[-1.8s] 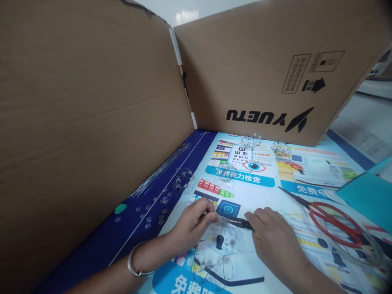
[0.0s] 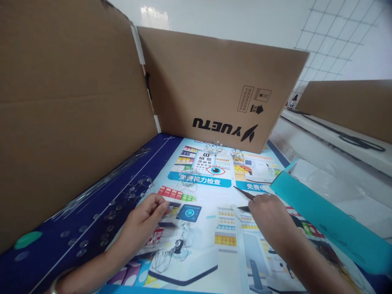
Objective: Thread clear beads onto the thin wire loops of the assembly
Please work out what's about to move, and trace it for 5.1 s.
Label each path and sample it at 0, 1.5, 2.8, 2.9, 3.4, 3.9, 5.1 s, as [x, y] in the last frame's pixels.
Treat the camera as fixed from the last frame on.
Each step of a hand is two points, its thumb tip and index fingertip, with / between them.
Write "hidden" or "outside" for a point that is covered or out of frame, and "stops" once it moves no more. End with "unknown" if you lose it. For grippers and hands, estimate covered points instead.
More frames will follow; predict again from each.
needle-nose pliers with yellow and black handles: [249, 210] [248, 214] [245, 215] [243, 217] [243, 216] [243, 213] [248, 222]
left hand: [169, 204]/[167, 208] [174, 208]/[171, 214] stops
right hand: [259, 210]/[258, 212] [252, 216]/[256, 216] [247, 217]/[253, 219] [246, 219]/[251, 220] [251, 217]/[252, 219] [256, 215]/[255, 219] [252, 226]/[256, 226]

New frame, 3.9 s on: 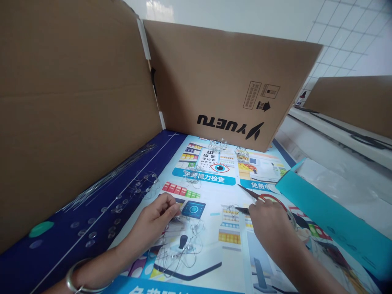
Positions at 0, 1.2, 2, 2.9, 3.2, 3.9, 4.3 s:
needle-nose pliers with yellow and black handles: [247, 212] [253, 221] [248, 213] [221, 210] [209, 206] [209, 209] [210, 211]
left hand: [180, 205]/[175, 210] [179, 206]/[175, 210] [179, 204]/[175, 210] [178, 206]/[185, 207] [179, 209]/[186, 211] [182, 208]/[182, 218] [182, 208]/[183, 218]
right hand: [262, 214]/[260, 218] [257, 225]/[261, 225] [252, 218]/[257, 222] [233, 211]/[230, 215] [223, 207]/[218, 211] [217, 209]/[216, 211] [211, 214]/[214, 219]

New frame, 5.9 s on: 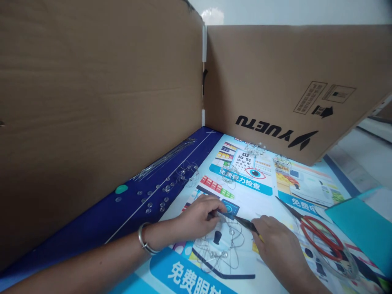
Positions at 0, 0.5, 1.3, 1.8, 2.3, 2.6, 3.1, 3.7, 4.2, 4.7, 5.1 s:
needle-nose pliers with yellow and black handles: [247, 225] [247, 226] [246, 225] [244, 226] [242, 226] [243, 227] [241, 228] stops
left hand: [217, 217]/[226, 213] [218, 221]/[225, 219] [225, 224]/[225, 219] [224, 219]/[225, 223] [224, 218]/[226, 221] [219, 219]/[225, 220] [216, 222]/[224, 221] [219, 223]/[225, 221] [223, 220]/[225, 223] [224, 220]/[223, 223] [218, 212]/[226, 216]
right hand: [257, 230]/[253, 227] [258, 232]/[252, 229] [261, 230]/[253, 223] [257, 230]/[251, 228] [254, 231]/[249, 231] [256, 231]/[249, 229] [252, 230]/[247, 231] [251, 230]/[246, 228] stops

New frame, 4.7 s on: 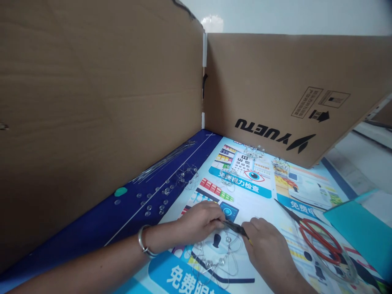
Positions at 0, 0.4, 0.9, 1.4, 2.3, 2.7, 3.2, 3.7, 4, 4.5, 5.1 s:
needle-nose pliers with yellow and black handles: [239, 229] [238, 229] [235, 230] [234, 231] [233, 231] [232, 233] [231, 233] [235, 230] [235, 231] [231, 233] [231, 233]
left hand: [223, 223]/[222, 225] [217, 215]/[225, 218] stops
right hand: [248, 234]/[244, 232] [248, 233]/[243, 232] [247, 233]/[243, 234] [244, 233]/[239, 231] [246, 232]/[241, 233] [248, 233]/[241, 229] [247, 235]/[241, 232] [247, 235]/[243, 239] [247, 236]/[243, 240] [243, 233]/[240, 238] [245, 235]/[240, 231]

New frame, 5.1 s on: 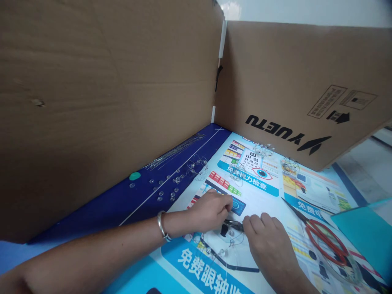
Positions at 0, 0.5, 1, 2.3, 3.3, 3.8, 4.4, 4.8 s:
needle-nose pliers with yellow and black handles: [238, 226] [238, 225] [238, 227] [239, 224] [243, 223] [249, 213] [256, 200] [254, 202]
wire loop assembly with clear beads: [217, 239] [217, 238] [217, 237] [215, 234] [219, 237] [227, 232] [238, 212] [237, 212]
left hand: [225, 209]/[230, 213] [223, 208]/[229, 212] [222, 207]/[226, 209] [223, 221]/[227, 219] [222, 218]/[228, 218] [225, 211]/[233, 209] [237, 196]/[243, 192] [235, 195]/[242, 194]
right hand: [252, 229]/[247, 225] [255, 230]/[249, 227] [256, 232]/[249, 229] [253, 227]/[248, 228] [252, 227]/[246, 223] [258, 219]/[254, 217] [261, 205]/[259, 205] [264, 207]/[261, 208]

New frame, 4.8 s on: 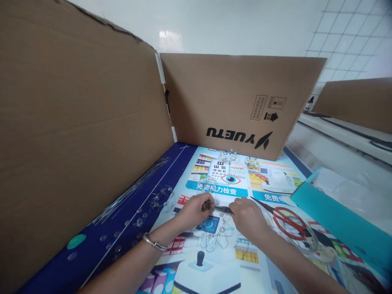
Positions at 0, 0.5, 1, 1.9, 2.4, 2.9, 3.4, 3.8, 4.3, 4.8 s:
left hand: [207, 211]/[213, 207] [208, 211]/[214, 208] [207, 212]/[214, 207] [208, 212]/[215, 207] [208, 213]/[217, 209] [217, 215]/[219, 211] [213, 211]/[217, 213] [214, 213]/[217, 214] [213, 213]/[215, 216] [213, 214]/[215, 210]
right hand: [236, 211]/[234, 213] [237, 209]/[234, 211] [238, 210]/[233, 212] [238, 211]/[236, 215] [237, 211]/[234, 214] [236, 211]/[234, 215] [239, 214]/[237, 216] [243, 213]/[240, 215] [240, 215]/[237, 218] [239, 218]/[235, 219]

